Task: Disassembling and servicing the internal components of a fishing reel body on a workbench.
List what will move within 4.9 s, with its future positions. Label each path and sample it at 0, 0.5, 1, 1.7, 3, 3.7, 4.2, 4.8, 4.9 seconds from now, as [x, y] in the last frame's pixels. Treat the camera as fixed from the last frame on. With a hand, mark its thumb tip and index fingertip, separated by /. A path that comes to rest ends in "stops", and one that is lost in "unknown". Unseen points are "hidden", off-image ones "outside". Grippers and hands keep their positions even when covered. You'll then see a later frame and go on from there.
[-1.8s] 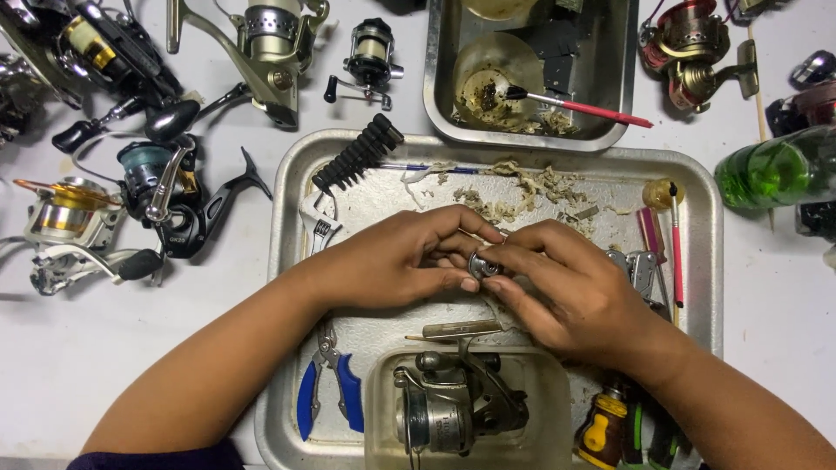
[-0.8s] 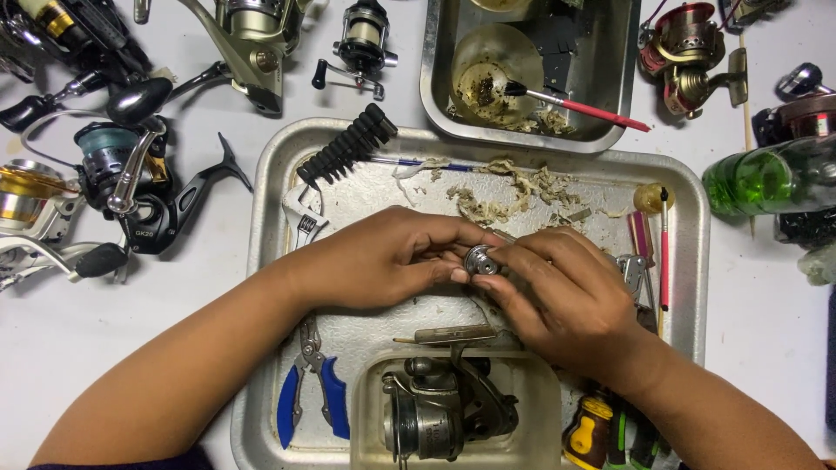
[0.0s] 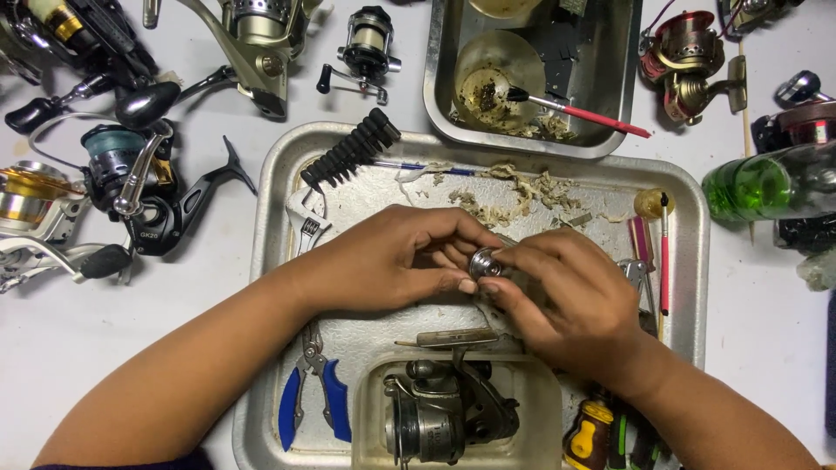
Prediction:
small round metal gear and bearing assembly: [486, 264] [490, 246] [493, 250] [493, 255] [485, 250] [488, 252] [488, 253] [481, 254] [481, 252]
left hand: [475, 288]/[500, 253] [479, 264]/[478, 250] [470, 257]/[479, 250] [471, 268]/[485, 248] [470, 246]/[498, 246] [471, 252]/[487, 245] [473, 256]/[485, 249] [470, 275]/[485, 228] [471, 275]/[489, 223]
right hand: [483, 282]/[505, 259] [503, 269]/[504, 235] [511, 257]/[503, 245] [502, 263]/[499, 241] [510, 245]/[501, 238] [507, 246]/[495, 236] [507, 247]/[494, 240] [506, 252]/[494, 243] [505, 252]/[497, 246]

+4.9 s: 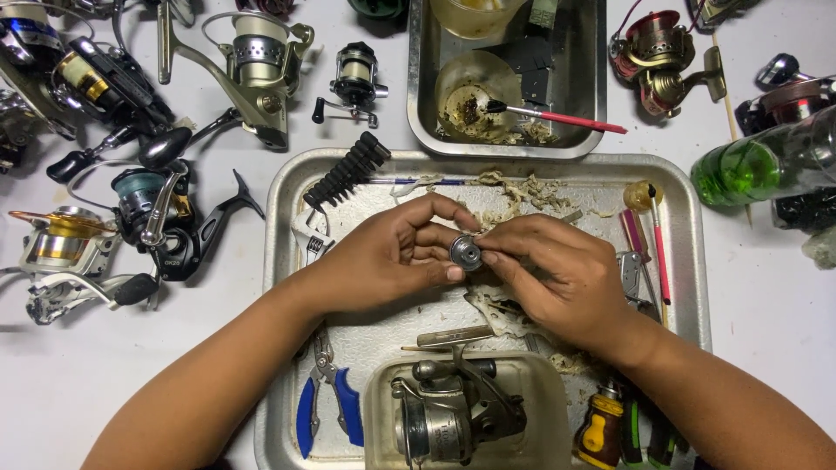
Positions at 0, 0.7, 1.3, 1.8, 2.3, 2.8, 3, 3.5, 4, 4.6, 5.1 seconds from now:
small round metal gear and bearing assembly: [466, 253] [446, 227] [435, 206] [453, 227] [452, 229] [449, 235] [449, 240] [450, 252] stops
thin wooden stick: hidden [539, 319] [539, 319] [513, 308] hidden hidden hidden [470, 248] [459, 248] [456, 248] [463, 248]
crumpled stained white tissue: [500, 312] [500, 312] [500, 312] [500, 312] [511, 293] [518, 273] [512, 283] [467, 296] stops
left hand: [459, 275]/[474, 226] [441, 225]/[456, 223] [427, 201]/[445, 198] [446, 236]/[466, 210] [443, 234]/[465, 215] [440, 232]/[469, 224] [441, 238]/[468, 232] [444, 246]/[471, 244] stops
right hand: [487, 251]/[479, 246] [674, 278]/[669, 250] [605, 288]/[603, 279] [543, 324]/[543, 317] [527, 333]/[517, 309] [543, 313]/[530, 277] [585, 301]/[557, 268] [486, 248]/[492, 241] [479, 244]/[470, 239] [477, 241]/[466, 240] [481, 248]/[479, 243]

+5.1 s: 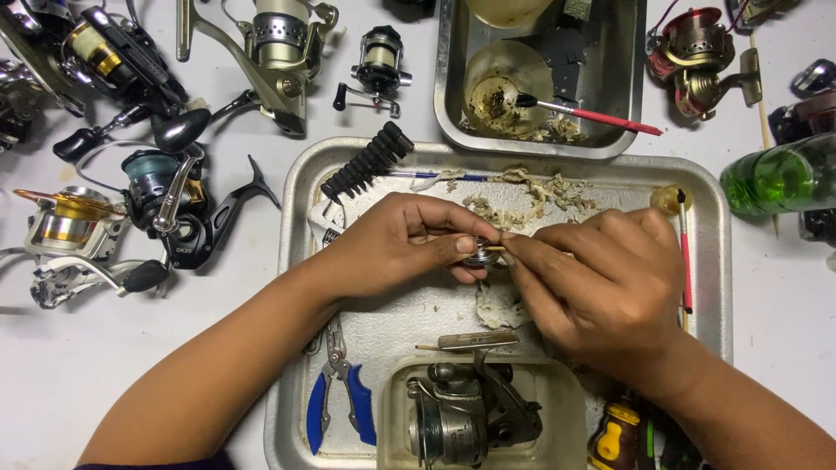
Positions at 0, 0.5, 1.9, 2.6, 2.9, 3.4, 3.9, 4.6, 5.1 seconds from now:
small round metal gear and bearing assembly: [479, 252] [482, 253] [487, 247] [485, 235] [485, 237] [485, 234] [484, 236] [477, 240] [484, 241]
thin wooden stick: [495, 248] [500, 249] [519, 237] [510, 236] [536, 260] [584, 303] [601, 241] [567, 297] [610, 254]
left hand: [474, 248]/[499, 239] [477, 253]/[499, 238] [478, 252]/[500, 230] [481, 266]/[490, 218] [482, 268]/[489, 221] [484, 263]/[493, 219] [486, 269]/[486, 225] [486, 264]/[490, 229] [491, 274]/[497, 231]
right hand: [514, 249]/[513, 243] [518, 242]/[523, 248] [539, 247]/[527, 235] [511, 246]/[504, 228] [508, 247]/[502, 234] [558, 255]/[525, 237] [548, 253]/[553, 238] [503, 260]/[504, 260] [532, 251]/[540, 242]

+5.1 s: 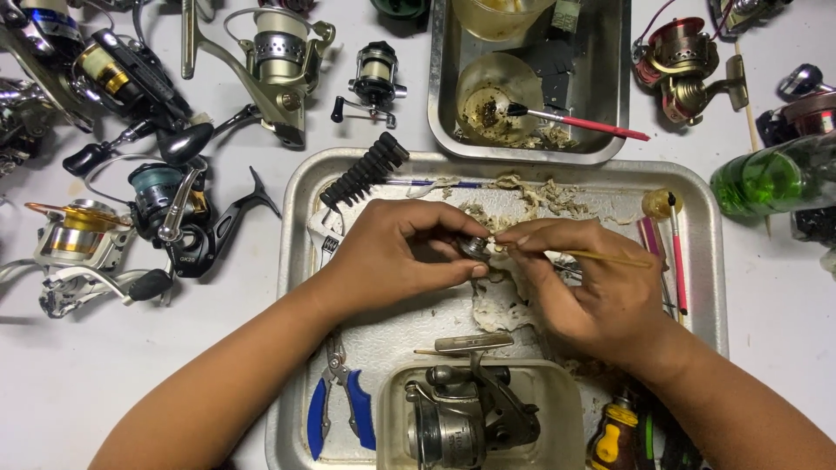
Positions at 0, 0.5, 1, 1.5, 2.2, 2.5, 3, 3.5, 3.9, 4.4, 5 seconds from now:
small round metal gear and bearing assembly: [474, 245] [471, 246] [477, 251] [471, 252] [468, 255] [469, 255] [463, 254] [456, 253] [465, 254] [475, 245] [475, 241]
thin wooden stick: [594, 256] [558, 318] [584, 274] [575, 309] [578, 299] [576, 304] [549, 337] [511, 332] [524, 316] [579, 241] [585, 240]
left hand: [481, 277]/[487, 236] [478, 272]/[483, 235] [482, 280]/[483, 237] [480, 278]/[472, 243] [482, 273]/[464, 249] [480, 276]/[464, 249] [476, 268]/[462, 252] [460, 261]/[457, 252] [470, 265]/[463, 252] [481, 264]/[471, 237] [479, 255]/[475, 200]
right hand: [520, 254]/[527, 245] [499, 272]/[496, 269] [517, 261]/[521, 257] [493, 274]/[512, 273] [487, 278]/[516, 278] [491, 275]/[520, 281] [479, 279]/[491, 278] [469, 273]/[473, 274] [476, 267]/[485, 272] [514, 237]/[524, 235] [541, 225]/[505, 215]

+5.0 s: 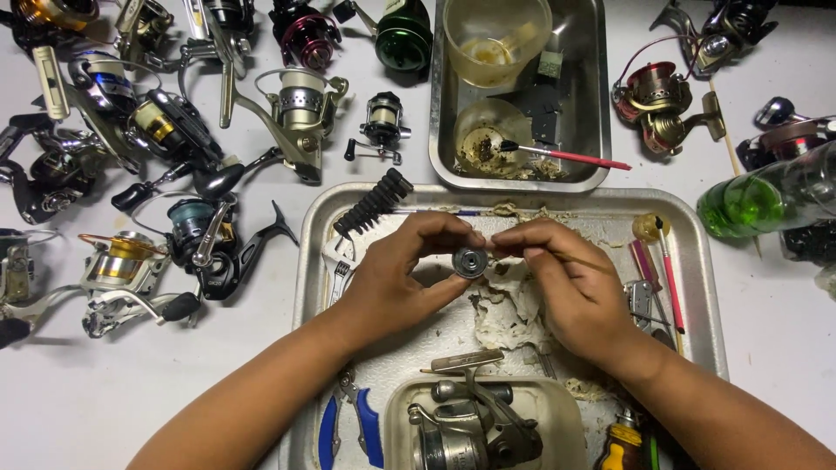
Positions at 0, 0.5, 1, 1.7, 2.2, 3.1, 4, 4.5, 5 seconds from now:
thin wooden stick: [568, 258] [547, 271] [566, 277] [555, 267] [559, 303] hidden hidden hidden hidden
left hand: [474, 274]/[468, 225] [474, 277]/[472, 233] [475, 271]/[482, 247] [472, 269]/[483, 251] [471, 267]/[479, 249] [480, 285]/[491, 252] [468, 275]/[477, 252] [468, 264]/[480, 244] [468, 268]/[479, 244]
right hand: [529, 246]/[497, 238] [490, 273]/[475, 273] [498, 262]/[487, 266] [497, 262]/[473, 264] [493, 260]/[487, 253] [497, 261]/[472, 265] [749, 300]/[723, 266] [636, 360]/[625, 333] [759, 326]/[742, 312]

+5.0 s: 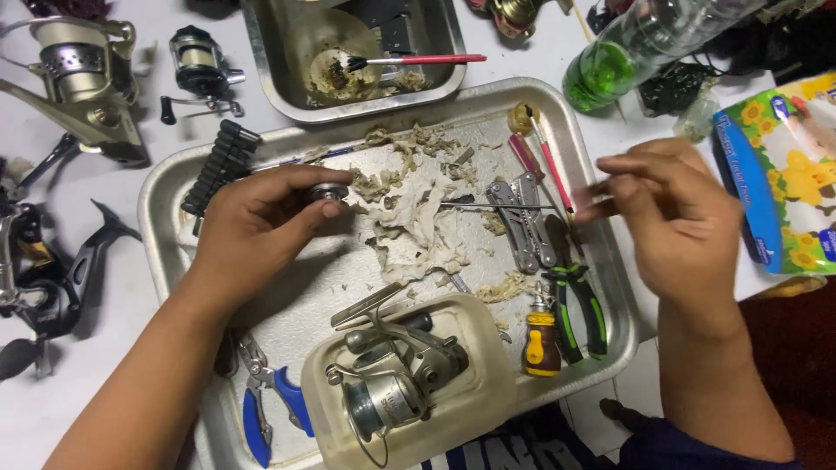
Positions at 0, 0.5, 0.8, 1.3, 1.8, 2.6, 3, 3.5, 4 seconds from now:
small round metal gear and bearing assembly: [329, 193] [343, 213] [352, 217] [349, 218] [354, 223] [350, 225] [349, 219] [336, 206] [319, 192]
left hand: [338, 210]/[344, 181] [352, 233]/[363, 191] [358, 236]/[369, 199] [355, 237]/[365, 198] [354, 239]/[370, 204] [354, 243]/[367, 208] [356, 238]/[368, 202] [346, 222]/[354, 183] [333, 212]/[338, 176]
right hand: [616, 182]/[601, 173] [528, 208]/[513, 187] [425, 217]/[398, 200] [370, 216]/[369, 211] [368, 223]/[373, 220] [369, 229]/[368, 223] [363, 232]/[360, 219] [382, 202]/[378, 195] [379, 225]/[362, 202]

